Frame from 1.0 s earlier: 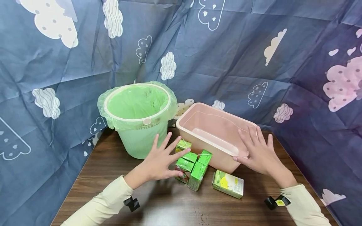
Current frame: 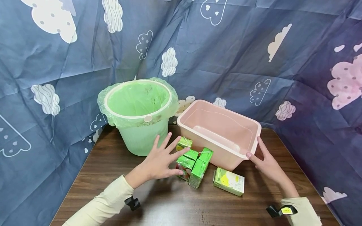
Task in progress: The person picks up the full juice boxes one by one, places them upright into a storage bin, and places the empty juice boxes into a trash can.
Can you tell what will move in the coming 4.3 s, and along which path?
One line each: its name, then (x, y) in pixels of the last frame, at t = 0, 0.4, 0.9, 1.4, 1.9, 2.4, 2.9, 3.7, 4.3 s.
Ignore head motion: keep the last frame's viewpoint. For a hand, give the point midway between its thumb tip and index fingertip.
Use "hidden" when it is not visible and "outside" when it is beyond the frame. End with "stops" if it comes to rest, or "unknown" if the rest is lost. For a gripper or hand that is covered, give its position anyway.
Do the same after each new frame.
green and red juice box: (184, 168) (184, 168) (184, 169) (184, 169) (181, 165) (180, 153) (192, 137) (202, 114) (209, 110)
left hand: (192, 160) (192, 161) (189, 163) (189, 164) (187, 160) (185, 147) (198, 131) (207, 106) (214, 103)

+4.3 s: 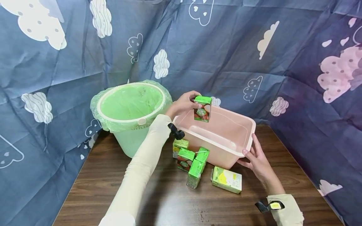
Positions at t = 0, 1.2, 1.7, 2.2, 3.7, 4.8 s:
green and red juice box: (203, 109) (203, 122) (202, 123) (201, 125) stops
left hand: (208, 103) (207, 117) unknown

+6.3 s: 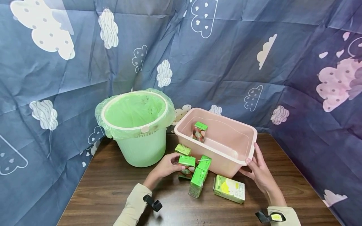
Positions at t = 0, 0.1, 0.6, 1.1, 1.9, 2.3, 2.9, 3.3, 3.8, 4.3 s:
green and red juice box: (187, 168) (187, 167) (184, 163) (187, 162) (188, 157) (193, 150) (199, 140) (206, 135) (214, 131) (218, 126)
left hand: (191, 163) (191, 162) (188, 159) (192, 157) (192, 152) (197, 143) (204, 134) (211, 128) (220, 124) (224, 119)

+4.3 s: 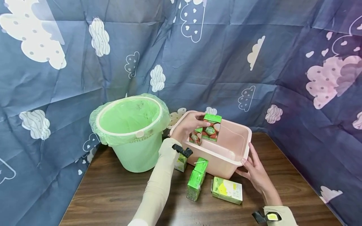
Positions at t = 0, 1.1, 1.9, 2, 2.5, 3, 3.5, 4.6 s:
green and red juice box: (212, 127) (211, 131) (213, 139) (213, 139) (212, 139) (206, 139) stops
left hand: (217, 121) (218, 126) (217, 135) (216, 135) (214, 136) (214, 130) (210, 125) (195, 142)

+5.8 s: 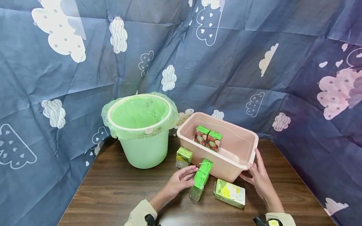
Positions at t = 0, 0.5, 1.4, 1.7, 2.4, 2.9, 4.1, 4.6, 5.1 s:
green juice box: (198, 186) (198, 186) (198, 186) (195, 186) (193, 178) (199, 161) (231, 126) (233, 128) (234, 136)
left hand: (201, 174) (208, 178) (207, 180) (206, 180) (204, 171) (209, 152) (241, 119) (243, 122) (242, 129)

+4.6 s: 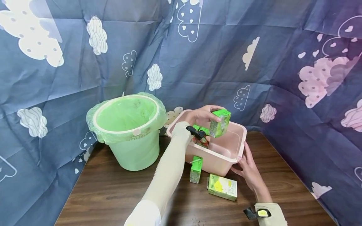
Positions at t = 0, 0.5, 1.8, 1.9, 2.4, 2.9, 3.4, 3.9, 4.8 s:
green juice box: (219, 124) (222, 131) (221, 145) stops
left hand: (230, 117) (230, 124) (228, 145) (227, 145) (229, 144) (227, 124) (214, 121) (193, 136) (141, 139)

